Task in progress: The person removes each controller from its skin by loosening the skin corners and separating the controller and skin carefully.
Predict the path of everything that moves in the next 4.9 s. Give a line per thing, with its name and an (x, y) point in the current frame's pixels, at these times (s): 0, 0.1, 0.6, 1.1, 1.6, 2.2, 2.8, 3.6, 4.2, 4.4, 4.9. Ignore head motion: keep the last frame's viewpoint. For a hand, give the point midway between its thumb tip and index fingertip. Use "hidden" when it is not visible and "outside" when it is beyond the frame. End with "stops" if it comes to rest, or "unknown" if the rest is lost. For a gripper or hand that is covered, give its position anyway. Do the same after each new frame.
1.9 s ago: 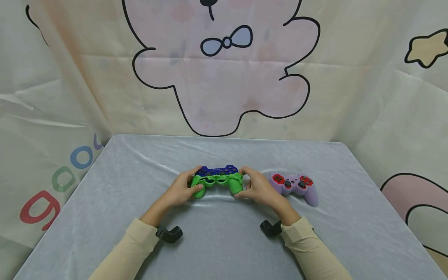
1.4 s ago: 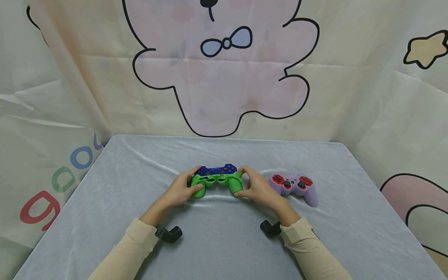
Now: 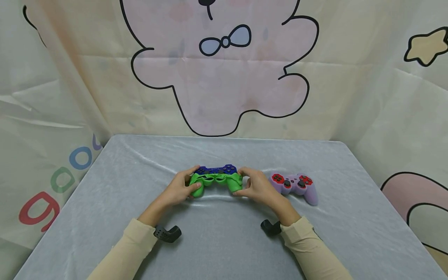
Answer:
green silicone controller skin: (216, 180) (216, 180) (215, 177) (216, 180) (216, 175) (216, 174) (216, 175) (217, 176) (217, 170) stops
left hand: (203, 175) (203, 175) (202, 175) (204, 174) (203, 181) (201, 180) (201, 183) (201, 184) (201, 173) stops
right hand: (237, 188) (238, 188) (237, 183) (233, 184) (235, 176) (233, 180) (234, 179) stops

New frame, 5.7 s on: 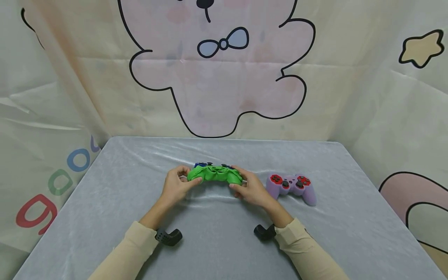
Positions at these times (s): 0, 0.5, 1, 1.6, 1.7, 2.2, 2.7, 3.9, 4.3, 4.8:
right hand: (233, 177) (234, 176) (237, 176) (237, 182) stops

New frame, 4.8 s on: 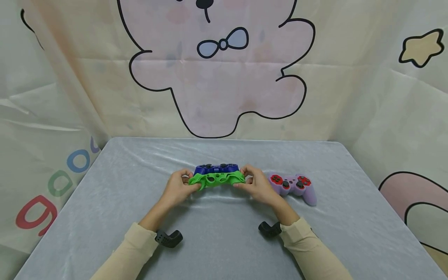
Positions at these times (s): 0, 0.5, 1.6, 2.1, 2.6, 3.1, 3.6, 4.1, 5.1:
green silicone controller skin: (217, 179) (218, 180) (217, 183) (218, 185) (218, 186) (217, 195) (216, 191) (217, 192) (216, 179)
left hand: (199, 185) (200, 186) (198, 187) (199, 189) (200, 189) (207, 197) (207, 194) (210, 196) (205, 176)
right hand: (240, 183) (241, 182) (240, 187) (241, 189) (241, 191) (234, 198) (235, 194) (235, 196) (236, 182)

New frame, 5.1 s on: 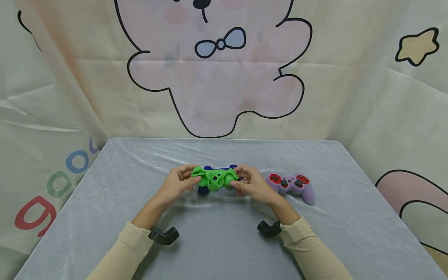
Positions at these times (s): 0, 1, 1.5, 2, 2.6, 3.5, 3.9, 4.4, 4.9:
right hand: (234, 181) (236, 176) (234, 173) (230, 179) (229, 192) (235, 183) (234, 189) (231, 184) (236, 169)

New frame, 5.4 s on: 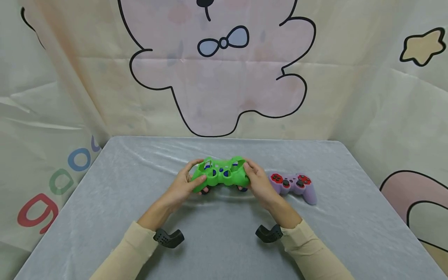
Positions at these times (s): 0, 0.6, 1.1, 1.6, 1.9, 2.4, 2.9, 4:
green silicone controller skin: (220, 173) (216, 170) (217, 165) (217, 162) (216, 160) (215, 160) (205, 161) (173, 174)
left hand: (208, 168) (200, 166) (195, 159) (195, 160) (196, 157) (196, 157) (185, 159) (152, 173)
right hand: (243, 161) (239, 167) (241, 161) (242, 162) (242, 162) (240, 162) (230, 163) (198, 174)

